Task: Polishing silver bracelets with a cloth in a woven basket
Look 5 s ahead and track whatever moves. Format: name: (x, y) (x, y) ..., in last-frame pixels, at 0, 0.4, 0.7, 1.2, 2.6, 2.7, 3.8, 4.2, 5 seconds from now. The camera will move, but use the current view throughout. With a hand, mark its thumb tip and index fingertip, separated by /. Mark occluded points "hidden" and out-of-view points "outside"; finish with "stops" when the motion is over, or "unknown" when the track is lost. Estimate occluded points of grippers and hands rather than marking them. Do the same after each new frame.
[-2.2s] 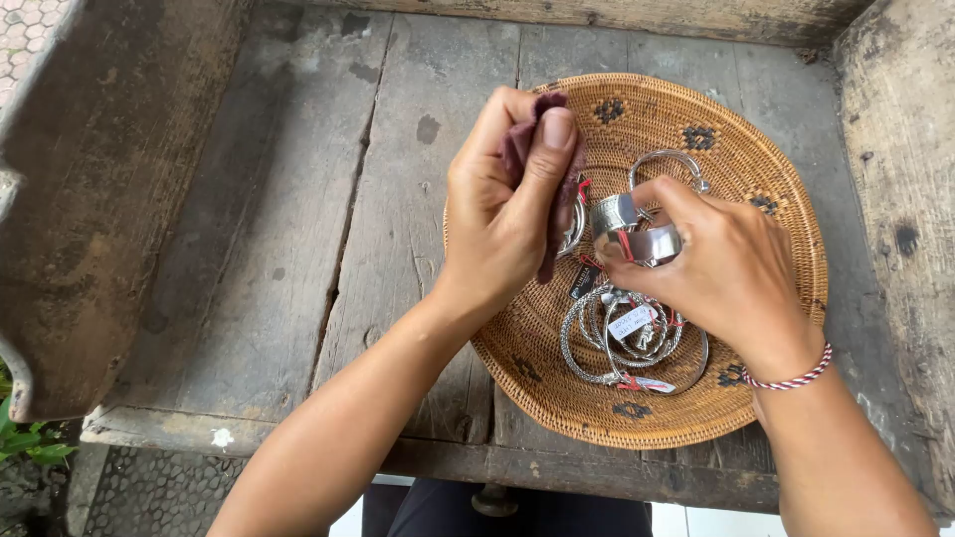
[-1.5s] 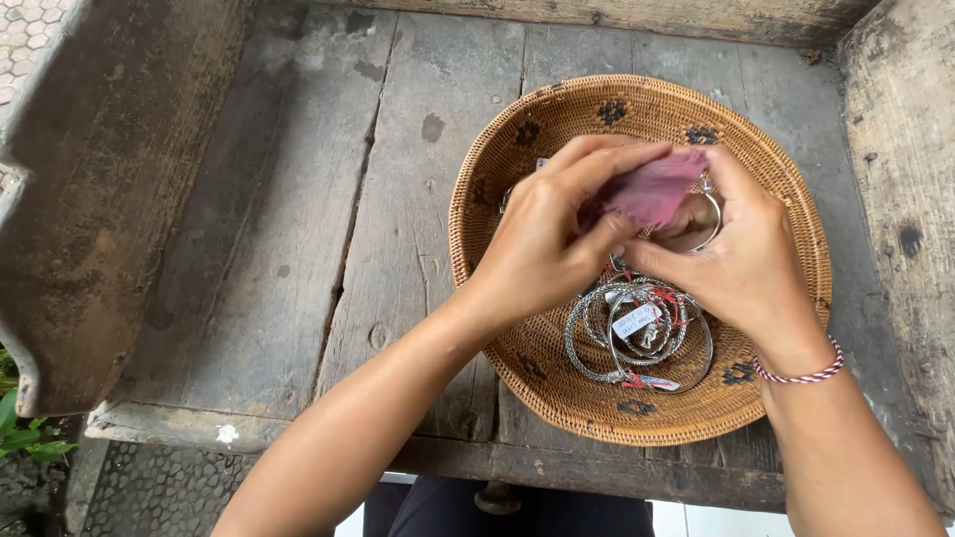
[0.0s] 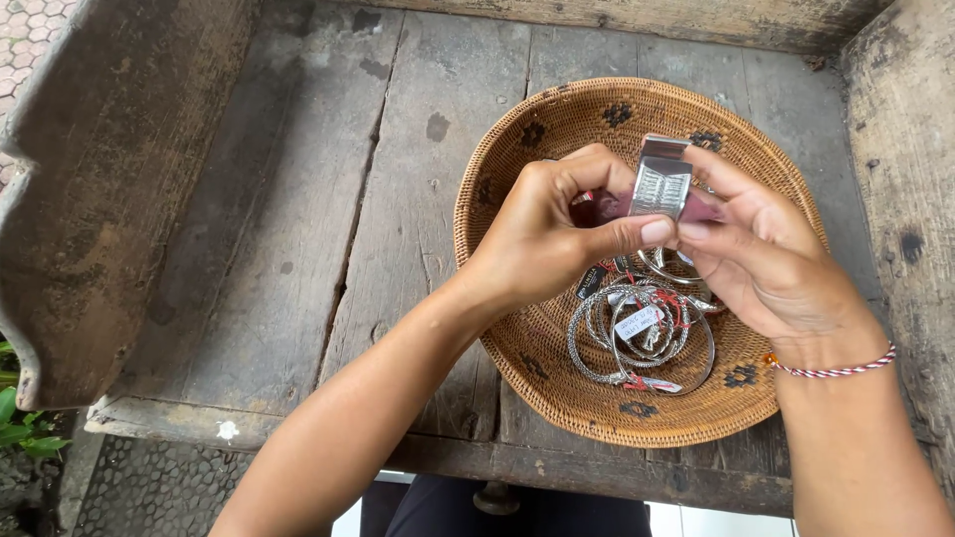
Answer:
maroon polishing cloth: (612, 204) (615, 209) (650, 179) (668, 196) hidden hidden (648, 262) (668, 302) (656, 247)
wide patterned silver cuff bracelet: (661, 182) (659, 191) (695, 184) (698, 212) (677, 209) (671, 211) (670, 253) (682, 255) (679, 259)
left hand: (669, 230)/(638, 226) (665, 246)/(603, 232) (641, 221)/(665, 173) (624, 244)/(665, 262) (684, 263)/(650, 250) (680, 265)/(645, 254) (704, 287)/(655, 267) (698, 301)/(656, 304) (698, 286)/(645, 270)
right hand: (687, 232)/(670, 150) (660, 235)/(638, 166) (710, 193)/(655, 174) (718, 231)/(670, 174) (715, 163)/(654, 165) (710, 169)/(647, 172) (671, 197)/(632, 277) (699, 181)/(616, 210) (695, 216)/(622, 229)

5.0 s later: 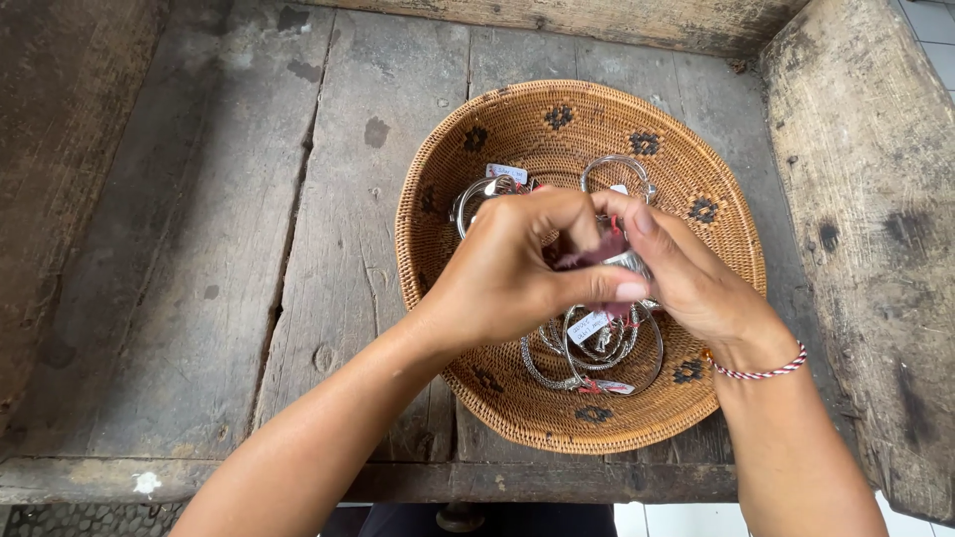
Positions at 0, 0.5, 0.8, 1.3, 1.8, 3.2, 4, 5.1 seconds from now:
maroon polishing cloth: (600, 254) (600, 215) (634, 214) (588, 217) (581, 221) (574, 227) stops
wide patterned silver cuff bracelet: (624, 263) (606, 253) (602, 252) (595, 252) (587, 257) (588, 247) (587, 261) (589, 261)
left hand: (642, 292)/(590, 278) (626, 247)/(595, 247) (645, 277)/(645, 217) (565, 230)/(575, 221) (558, 239)/(579, 210) (552, 235)/(563, 219) (554, 238)/(572, 207) (545, 245)/(564, 219)
right hand: (635, 220)/(567, 234) (622, 196)/(565, 236) (655, 179)/(621, 190) (642, 210)/(559, 200) (598, 228)/(578, 244) (594, 262)/(546, 229) (600, 270)/(556, 258) (600, 266)/(549, 216)

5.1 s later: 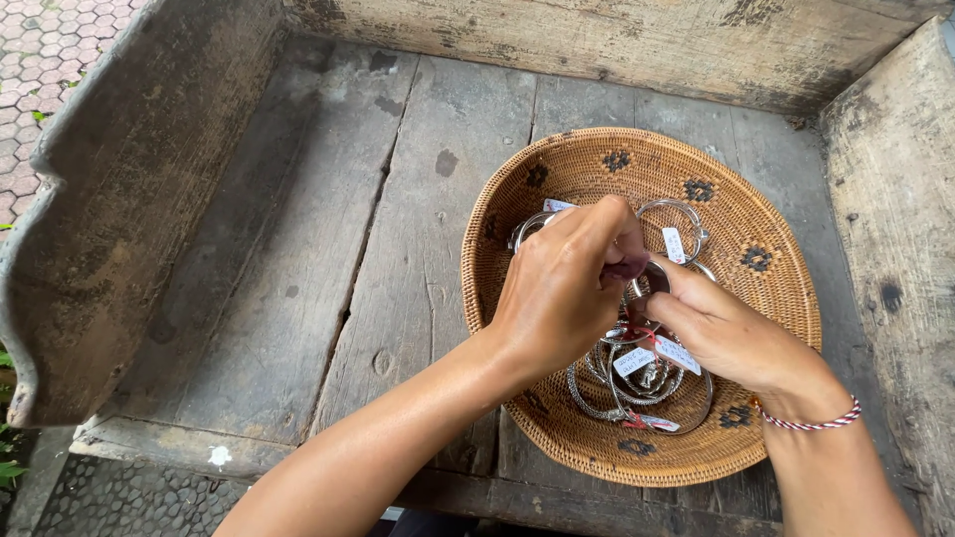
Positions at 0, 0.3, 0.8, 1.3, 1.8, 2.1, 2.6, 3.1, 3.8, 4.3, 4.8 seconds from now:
maroon polishing cloth: (627, 267) (631, 265) (634, 271) (634, 267) (632, 256) (627, 265) (625, 265) (626, 262) (631, 260) (613, 227) (636, 250)
wide patterned silver cuff bracelet: (639, 298) (637, 297) (637, 299) (638, 298) (639, 297) (641, 297) (640, 298) (638, 297) (636, 299) (668, 265) (683, 253)
left hand: (600, 278)/(623, 255) (607, 275)/(630, 257) (598, 281)/(632, 258) (593, 282)/(629, 253) (611, 268)/(637, 247) (600, 267)/(622, 251) (603, 266)/(624, 251) (614, 265)/(622, 247) (607, 263)/(623, 256) (648, 231)/(605, 217) (685, 285)/(656, 242)
right hand: (649, 303)/(602, 253) (652, 306)/(607, 265) (651, 307)/(614, 284) (652, 307)/(627, 296) (652, 305)/(630, 295) (651, 303)/(610, 277) (650, 308)/(622, 297) (652, 305)/(618, 296) (648, 308)/(618, 293) (683, 247)/(653, 246) (700, 211)/(659, 197)

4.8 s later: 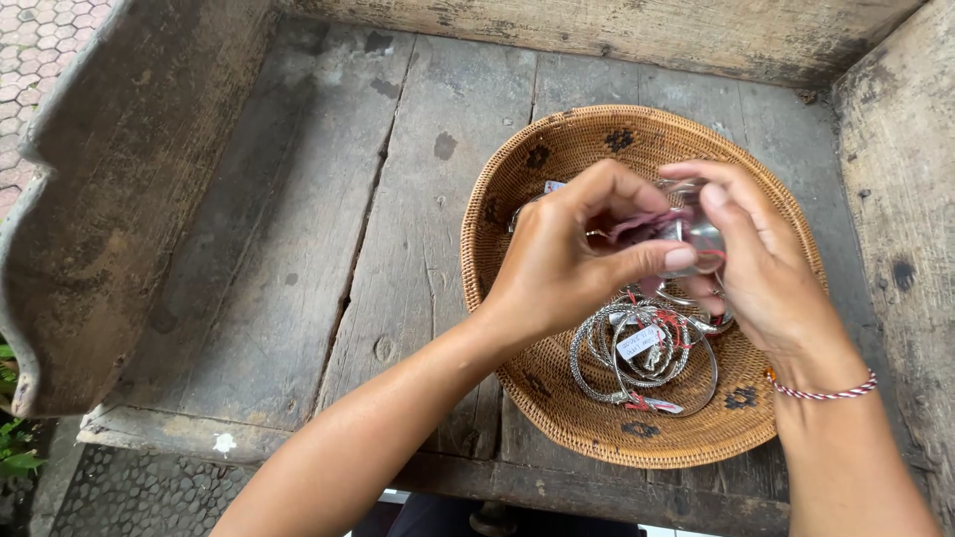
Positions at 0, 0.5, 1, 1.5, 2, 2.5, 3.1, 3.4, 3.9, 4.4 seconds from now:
maroon polishing cloth: (639, 228) (676, 216) (650, 244) (648, 258) (641, 255) (661, 251) (662, 245) (637, 256) (656, 254) (660, 256)
wide patterned silver cuff bracelet: (688, 231) (687, 248) (685, 258) (682, 261) (680, 266) (679, 275) (679, 271) (675, 273) stops
left hand: (689, 263)/(659, 219) (679, 225)/(696, 212) (660, 243)/(650, 245) (647, 253)/(644, 255) (660, 248)/(651, 249) (649, 252)/(686, 231) (630, 257)/(681, 232) (647, 259)/(658, 249) (634, 260)/(678, 244) (626, 263)/(676, 248)
right hand: (706, 187)/(663, 175) (699, 247)/(633, 207) (689, 242)/(647, 252) (677, 252)/(646, 270) (678, 251)/(667, 297) (670, 258)/(655, 289) (662, 259)/(636, 222) (674, 263)/(629, 241) (663, 265)/(633, 252) (659, 264)/(640, 283)

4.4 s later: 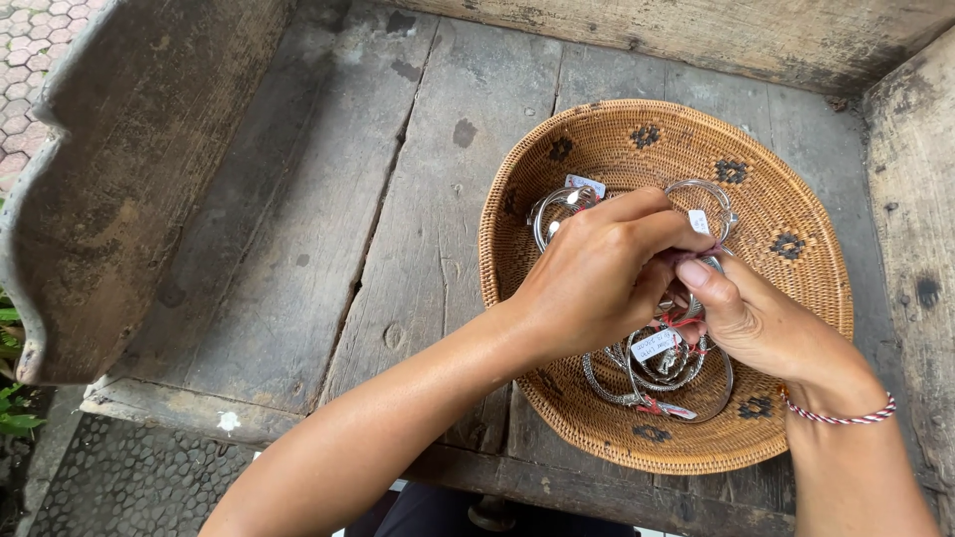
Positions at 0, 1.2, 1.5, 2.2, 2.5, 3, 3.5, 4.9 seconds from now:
maroon polishing cloth: (686, 257) (669, 261) (656, 264) (679, 262) (656, 270) stops
left hand: (651, 261)/(704, 249) (655, 267)/(688, 261) (654, 273)/(661, 261) (647, 271)/(694, 254) (656, 284)/(658, 263) (654, 278)/(651, 264) (649, 278)/(654, 261) (655, 279)/(663, 262)
right hand: (680, 265)/(657, 284) (681, 278)/(653, 279) (679, 277)/(641, 257) (675, 279)/(653, 280) (681, 278)/(647, 254) (675, 278)/(642, 261) (679, 277)/(642, 264) (681, 282)/(650, 275)

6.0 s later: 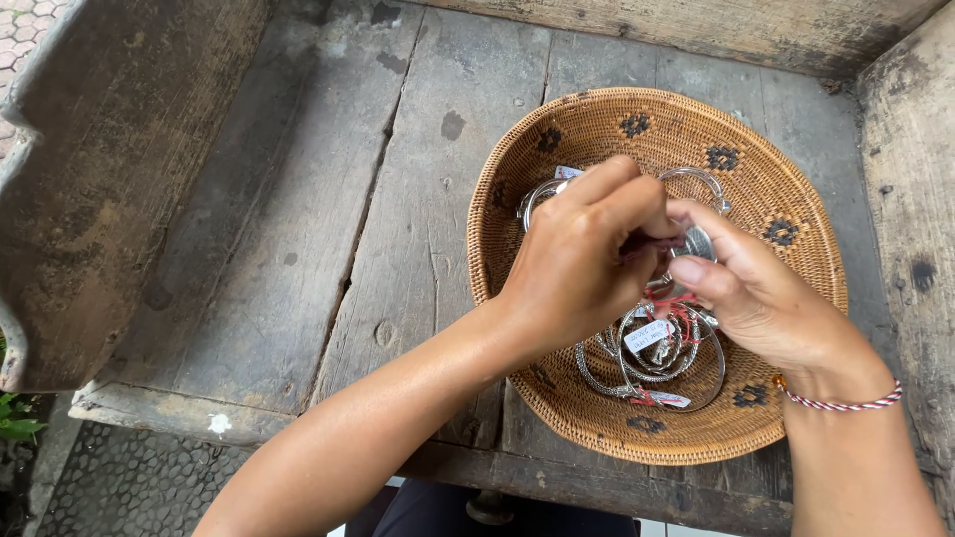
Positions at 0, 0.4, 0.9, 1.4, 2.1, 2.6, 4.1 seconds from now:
maroon polishing cloth: (648, 243) (627, 233) (641, 240) (647, 246) (641, 246) (644, 250) (639, 231)
wide patterned silver cuff bracelet: (685, 254) (673, 245) (670, 255) (668, 265) (668, 270) (668, 277) (655, 267)
left hand: (640, 243)/(651, 238) (637, 234)/(624, 230) (621, 242)/(649, 220) (632, 252)/(657, 227) (637, 242)/(638, 228) (646, 249)/(655, 229) (620, 231)/(659, 208)
right hand: (672, 262)/(643, 230) (664, 279)/(638, 201) (659, 271)/(633, 200) (654, 278)/(626, 230) (652, 283)/(622, 233) (651, 284)/(624, 253) (656, 274)/(642, 198)

